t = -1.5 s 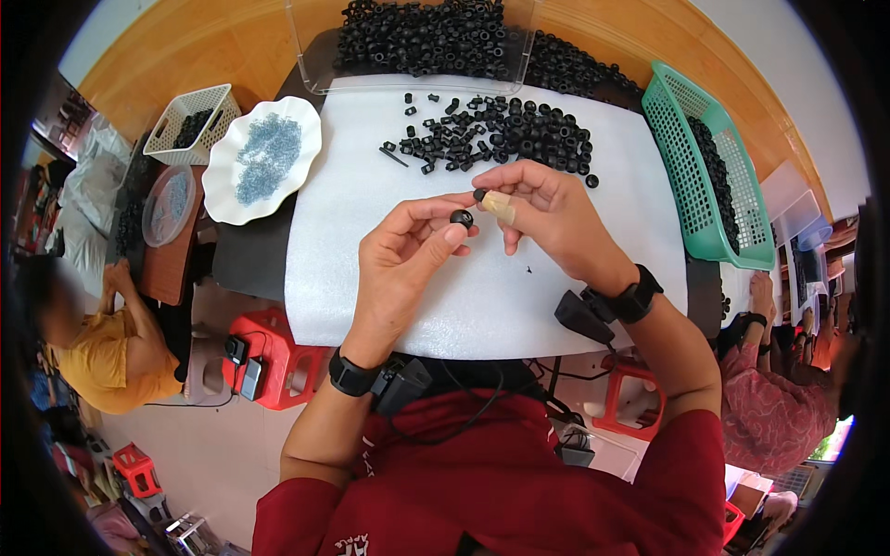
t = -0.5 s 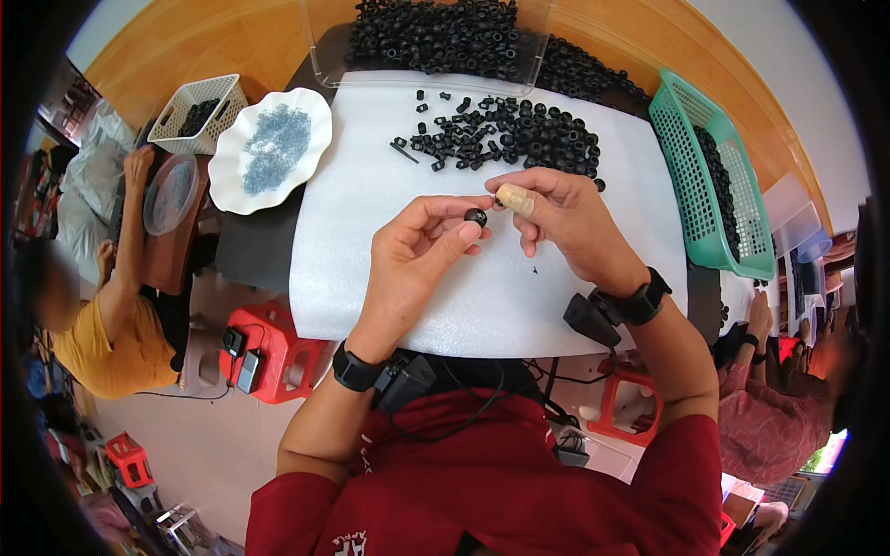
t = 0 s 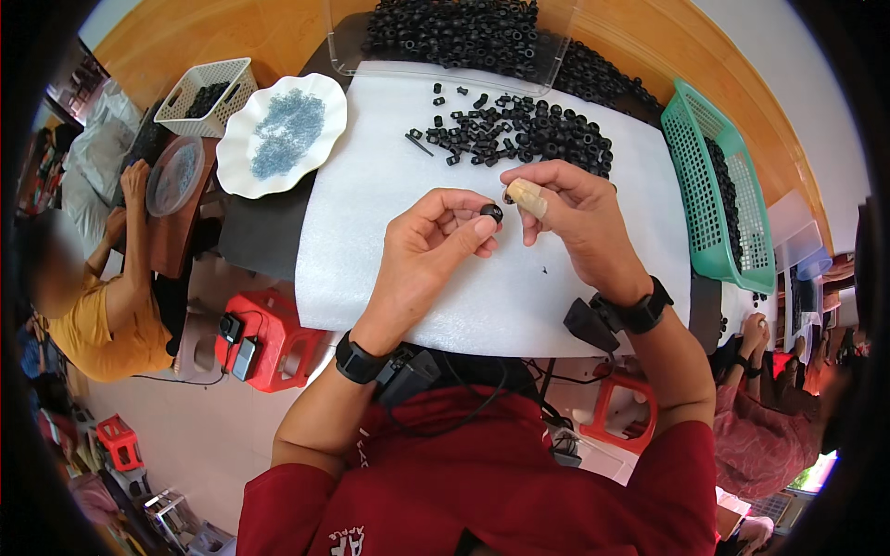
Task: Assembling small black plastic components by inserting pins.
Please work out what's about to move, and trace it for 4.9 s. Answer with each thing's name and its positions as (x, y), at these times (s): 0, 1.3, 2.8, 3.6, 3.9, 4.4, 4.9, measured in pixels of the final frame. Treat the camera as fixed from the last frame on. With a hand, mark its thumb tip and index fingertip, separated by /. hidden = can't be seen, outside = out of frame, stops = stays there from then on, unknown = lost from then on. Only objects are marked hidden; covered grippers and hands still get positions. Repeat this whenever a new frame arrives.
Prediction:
black round plastic socket: (491, 213) hidden (499, 219) (506, 231) (512, 240) (503, 231) (504, 231)
small black plastic insert: (508, 197) (499, 210) (510, 218) hidden hidden hidden (511, 230)
right hand: (522, 192)/(507, 184) (515, 212)/(506, 197) (528, 207)/(517, 248) (529, 228)/(519, 249) (534, 237)/(516, 244) (533, 227)/(510, 238) (523, 231)/(528, 233)

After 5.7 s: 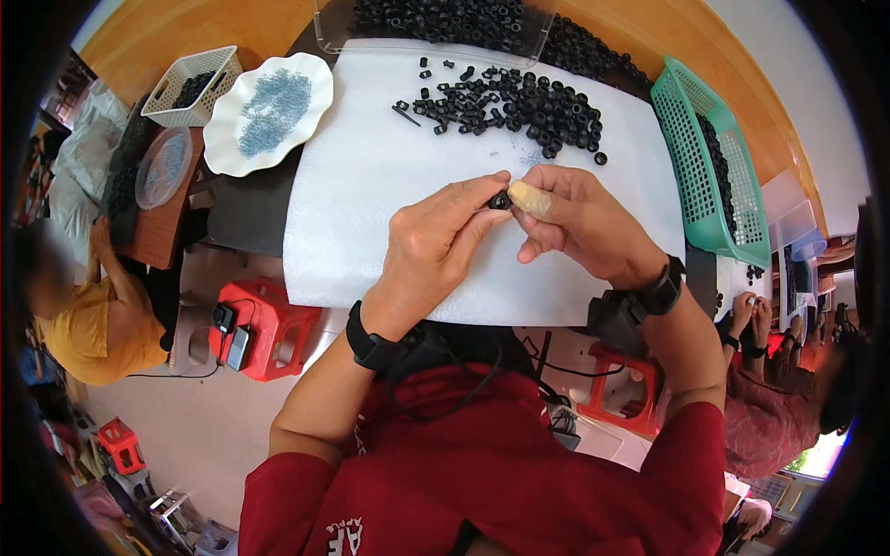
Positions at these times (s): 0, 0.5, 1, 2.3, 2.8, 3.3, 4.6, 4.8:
black round plastic socket: (499, 200) (492, 180) (470, 169) (481, 180) (479, 175) (483, 187) (498, 195) (500, 199)
small black plastic insert: (506, 202) (499, 178) (484, 165) hidden hidden hidden hidden hidden
left hand: (495, 212)/(505, 177) (486, 197)/(492, 162) (465, 175)/(475, 163) (475, 186)/(489, 172) (479, 185)/(489, 173) (487, 203)/(490, 171) (496, 212)/(504, 179) (497, 214)/(503, 178)
right hand: (520, 188)/(513, 207) (513, 174)/(506, 184) (506, 166)/(493, 167) (496, 185)/(503, 178) (492, 178)/(509, 185) (494, 179)/(511, 190) (516, 167)/(486, 206) (518, 175)/(490, 207)

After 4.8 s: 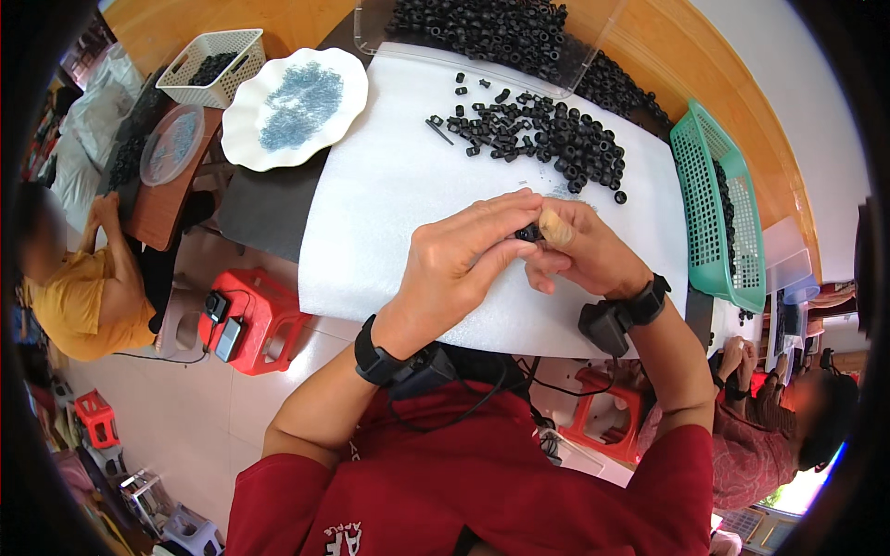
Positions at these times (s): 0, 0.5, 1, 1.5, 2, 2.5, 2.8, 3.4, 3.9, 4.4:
black round plastic socket: (620, 197) (620, 197) (620, 197) (620, 196) (598, 202) (597, 185) (599, 186) (522, 214) (517, 215) (500, 204)
left hand: (523, 247)/(534, 212) (524, 246)/(530, 212) (514, 234)/(523, 187) (512, 231)/(521, 195) (514, 238)/(528, 217) (515, 239)/(527, 221) (516, 238)/(527, 219) (509, 230)/(519, 199) (509, 230)/(515, 205) (495, 221)/(496, 194)
right hand: (550, 212)/(515, 238) (537, 211)/(503, 233) (729, 169)/(707, 158) (625, 201)/(622, 193) (604, 213)/(604, 207) (594, 197)/(602, 188) (596, 194)/(604, 186) (542, 229)/(520, 215) (542, 208)/(511, 188) (587, 189)/(581, 178)

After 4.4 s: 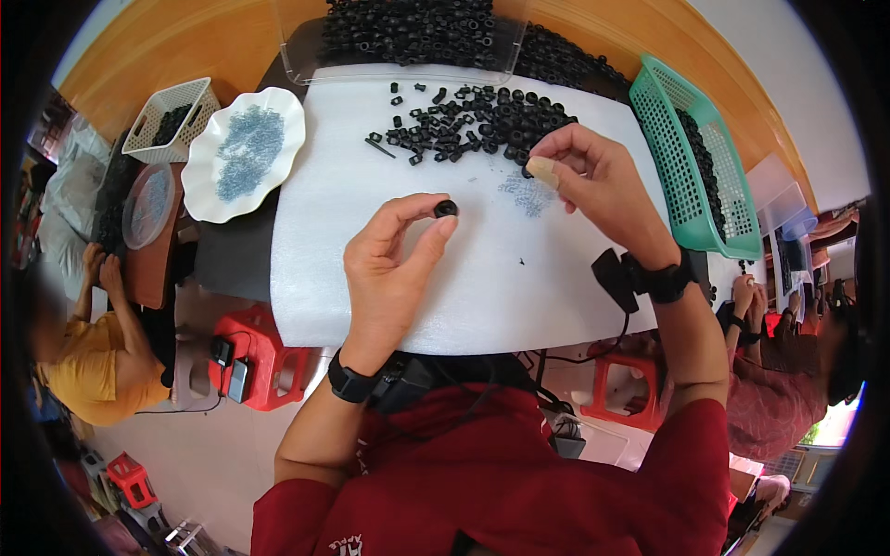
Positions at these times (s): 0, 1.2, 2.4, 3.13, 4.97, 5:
right hand: (537, 173)/(532, 162) (525, 203)/(519, 197) (509, 181)/(507, 178) (504, 159)/(494, 155) (465, 151)/(449, 149) (463, 153)/(448, 150)

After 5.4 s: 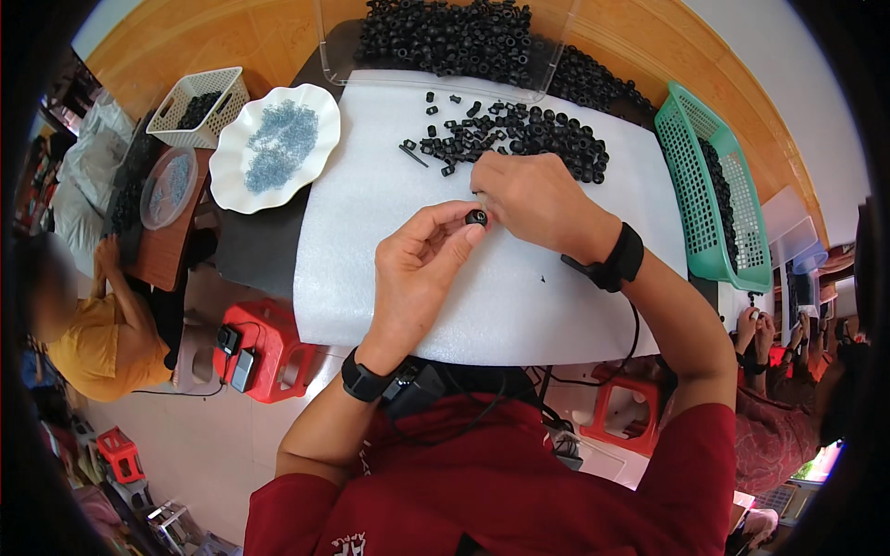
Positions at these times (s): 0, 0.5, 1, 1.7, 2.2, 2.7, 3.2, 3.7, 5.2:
black round plastic socket: (476, 218) (469, 216) (475, 220) (480, 221) (487, 234) (493, 236) (491, 236) (486, 235) (510, 274)
small black plastic insert: (477, 181) (489, 200) (487, 213) (490, 222) (497, 236) (504, 237) (505, 235) (501, 234) (520, 274)
left hand: (476, 233)/(475, 208) (471, 230)/(467, 204) (477, 232)/(474, 209) (481, 235)/(478, 212) (488, 246)/(492, 229) (497, 258)/(498, 232) (492, 261)/(493, 223) (488, 258)/(487, 223) (508, 285)/(521, 253)
right hand: (494, 198)/(486, 187) (513, 202)/(493, 194) (507, 216)/(490, 205) (516, 223)/(499, 208) (509, 238)/(502, 227) (520, 231)/(479, 207) (518, 228)/(470, 205) (515, 236)/(494, 222) (530, 271)/(492, 264)

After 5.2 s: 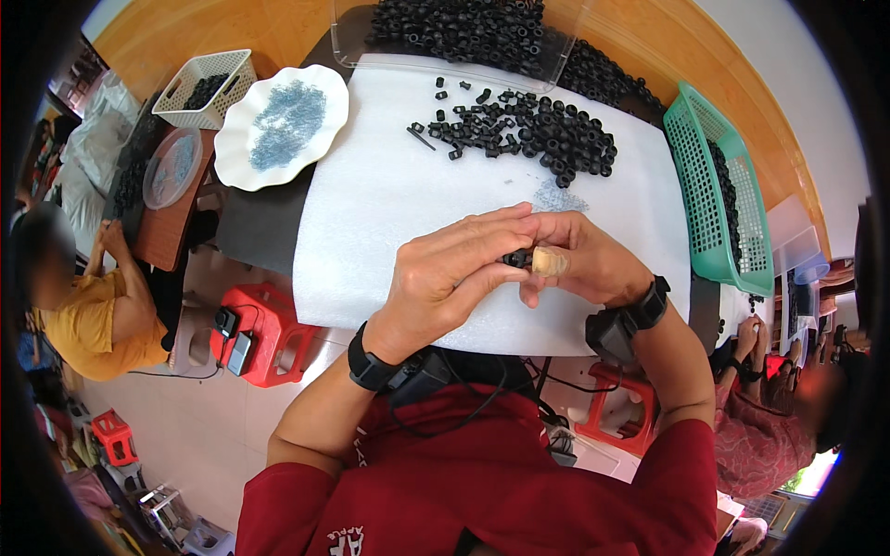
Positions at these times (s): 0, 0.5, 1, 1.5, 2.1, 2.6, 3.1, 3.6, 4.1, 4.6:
black round plastic socket: (516, 259) (509, 243) (510, 236) (509, 237) (505, 231) (505, 234) (511, 247) (514, 257) (511, 245) (511, 239)
small black plastic insert: (527, 259) (520, 245) (521, 235) (523, 237) (515, 228) (518, 231) (524, 245) hidden hidden hidden
left hand: (514, 269)/(529, 237) (508, 259)/(523, 226) (509, 248)/(520, 217) (507, 253)/(519, 223) (505, 244)/(512, 215) (505, 250)/(512, 218) (510, 262)/(520, 228) (507, 264)/(518, 234) (511, 256)/(518, 226) (509, 255)/(520, 222)
right hand: (537, 256)/(498, 248) (528, 239)/(502, 243) (534, 239)/(525, 236) (534, 248)/(530, 239) (529, 234)/(519, 231) (531, 238)/(522, 234) (535, 243)/(510, 249) (541, 244)/(501, 253) (536, 235)/(502, 250) (537, 227)/(505, 239)

